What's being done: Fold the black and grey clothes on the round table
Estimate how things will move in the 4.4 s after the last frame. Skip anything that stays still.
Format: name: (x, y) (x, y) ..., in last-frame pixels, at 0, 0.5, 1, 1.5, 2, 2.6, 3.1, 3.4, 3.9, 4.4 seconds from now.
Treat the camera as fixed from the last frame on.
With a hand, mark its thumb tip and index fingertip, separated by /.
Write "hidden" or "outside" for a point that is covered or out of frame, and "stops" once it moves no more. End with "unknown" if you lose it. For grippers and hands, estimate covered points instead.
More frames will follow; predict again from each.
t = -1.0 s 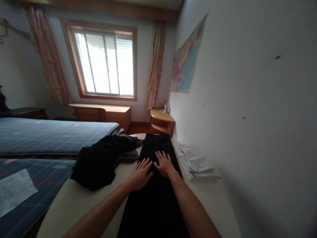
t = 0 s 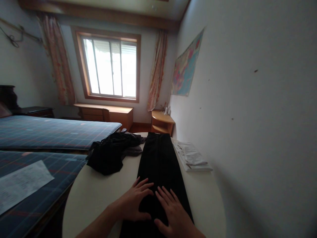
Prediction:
plain black garment: (158, 177) (158, 179) (159, 179) (160, 183) (161, 177) (160, 168) (160, 174) (159, 190) (158, 190) (158, 185)
left hand: (146, 222)/(155, 197) (145, 220)/(154, 198) outside/(148, 231) (129, 227)/(140, 224) (134, 188)/(146, 182) (151, 186)/(156, 174) (143, 206)/(146, 206) outside/(143, 235) (139, 198)/(142, 188) (137, 192)/(142, 188)
right hand: (156, 223)/(154, 193) (159, 225)/(155, 199) (169, 232)/(159, 221) (179, 229)/(167, 222) (191, 201)/(178, 197) (170, 190)/(166, 179) (175, 216)/(169, 213) outside (174, 202)/(173, 193) (176, 197)/(173, 190)

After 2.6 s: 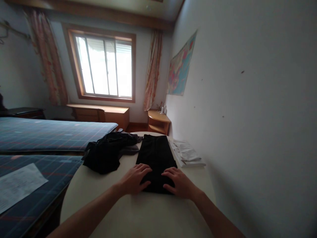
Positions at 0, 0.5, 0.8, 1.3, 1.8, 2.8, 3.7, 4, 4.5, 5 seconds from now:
plain black garment: (157, 165) (157, 170) (155, 185) (155, 185) (155, 180) (156, 173) (155, 175) (155, 186) (155, 190) (154, 189)
left hand: (148, 182)/(152, 171) (140, 201)/(144, 201) (139, 233)/(141, 227) (137, 194)/(140, 184) (134, 188)/(139, 185) (147, 145)/(146, 138) (143, 158)/(146, 153) (142, 163)/(143, 158) (138, 158)/(139, 155) (142, 158)/(143, 153)
right hand: (166, 185)/(162, 174) (170, 208)/(166, 206) (167, 235)/(167, 231) (170, 196)/(169, 188) (172, 191)/(169, 185) (166, 145)/(163, 141) (149, 202)/(152, 199) (150, 221)/(148, 221) (170, 160)/(170, 156) (162, 158)/(162, 156)

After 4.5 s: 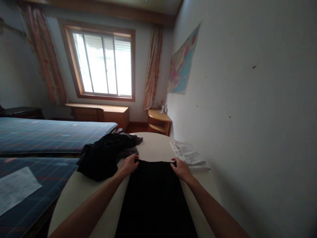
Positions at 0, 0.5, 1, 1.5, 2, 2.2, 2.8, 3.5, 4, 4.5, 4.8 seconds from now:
plain black garment: (156, 198) (154, 197) (155, 199) (155, 197) (155, 185) (155, 184) (154, 198) (153, 200) (155, 199) (155, 198) (156, 193)
left hand: (137, 162)/(138, 158) (141, 162)/(143, 156) (145, 167)/(146, 160) (140, 167)/(140, 164) (144, 149)/(144, 146) (143, 150)/(143, 146) (130, 185)/(132, 179) (125, 197)/(128, 192) (132, 179)/(135, 169) (134, 175)/(135, 171) (135, 172)/(135, 168)
right hand: (172, 164)/(171, 160) (164, 163)/(163, 159) (159, 168)/(160, 161) (167, 168)/(167, 164) (169, 151)/(168, 148) (170, 152)/(169, 147) (181, 187)/(170, 177) (182, 216)/(174, 205) (179, 184)/(174, 176) (178, 186)/(171, 176) (179, 180)/(173, 172)

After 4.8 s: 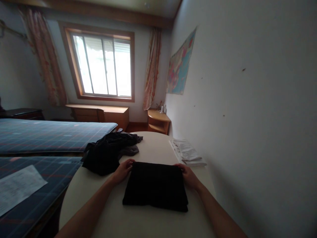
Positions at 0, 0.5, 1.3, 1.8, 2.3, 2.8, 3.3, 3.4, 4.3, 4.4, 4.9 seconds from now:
plain black garment: (156, 186) (156, 181) (154, 184) (155, 184) (155, 184) (153, 184) (154, 181) (155, 181) (181, 144) (183, 143) (186, 150)
left hand: (137, 167)/(136, 164) (137, 165)/(139, 163) (149, 178)/(149, 165) (155, 175)/(154, 164) (152, 173)/(150, 163) (143, 167)/(141, 161) (141, 163)/(140, 156) (141, 161)/(140, 155) (141, 167)/(142, 163) stops
right hand: (177, 173)/(172, 167) (175, 170)/(170, 164) (154, 179)/(157, 165) (154, 181)/(156, 165) (154, 182)/(157, 165) (153, 182)/(157, 165) (151, 166)/(153, 160) (152, 168)/(154, 166) (180, 134)/(181, 133) (182, 134)/(183, 133) (188, 142)/(193, 140)

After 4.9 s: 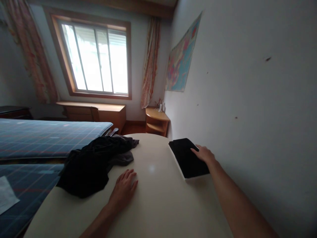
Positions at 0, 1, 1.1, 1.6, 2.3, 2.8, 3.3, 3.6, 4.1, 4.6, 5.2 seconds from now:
plain black garment: (189, 158) (196, 173) stops
black Nike garment: (88, 167) (88, 167) (88, 167) (93, 165) (146, 182) (147, 181) (146, 180) (146, 181) (143, 181) (141, 181) (145, 178)
left hand: (135, 181)/(137, 175) (117, 168)/(115, 158) (107, 166)/(102, 157) (112, 168)/(110, 155) (145, 202)/(145, 174) (132, 176)/(129, 165) (130, 176)/(126, 167) (129, 180)/(131, 174) (121, 176)/(116, 165) (113, 167)/(106, 158) (125, 182)/(127, 177)
right hand: (191, 147)/(196, 144) (155, 177)/(158, 168) (155, 179)/(158, 170) (157, 181)/(157, 170) (163, 176)/(162, 172) (167, 170)/(165, 172) unknown

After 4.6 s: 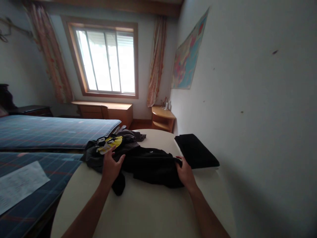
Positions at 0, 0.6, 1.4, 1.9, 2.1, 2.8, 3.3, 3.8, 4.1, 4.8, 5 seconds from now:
black Nike garment: (150, 167) (153, 164) (155, 163) (152, 165) (152, 166) (152, 167) (150, 166) (152, 167) stops
left hand: (125, 154)/(119, 147) (136, 168)/(137, 164) (143, 171)/(137, 158) (120, 153)/(115, 145) (126, 160)/(120, 152) (132, 161)/(127, 146) (117, 152)/(115, 150) (121, 159)/(117, 146) (114, 150)/(111, 147) (115, 156)/(115, 147) (117, 157)/(117, 151)
right hand: (176, 161)/(175, 158) (175, 183)/(172, 176) (182, 162)/(179, 158) (188, 157)/(189, 149) (179, 163)/(181, 150) (174, 166)/(180, 151) (189, 157)/(187, 153) (188, 160)/(186, 152) (195, 155)/(195, 153) (195, 161)/(191, 155) (193, 160)/(190, 156)

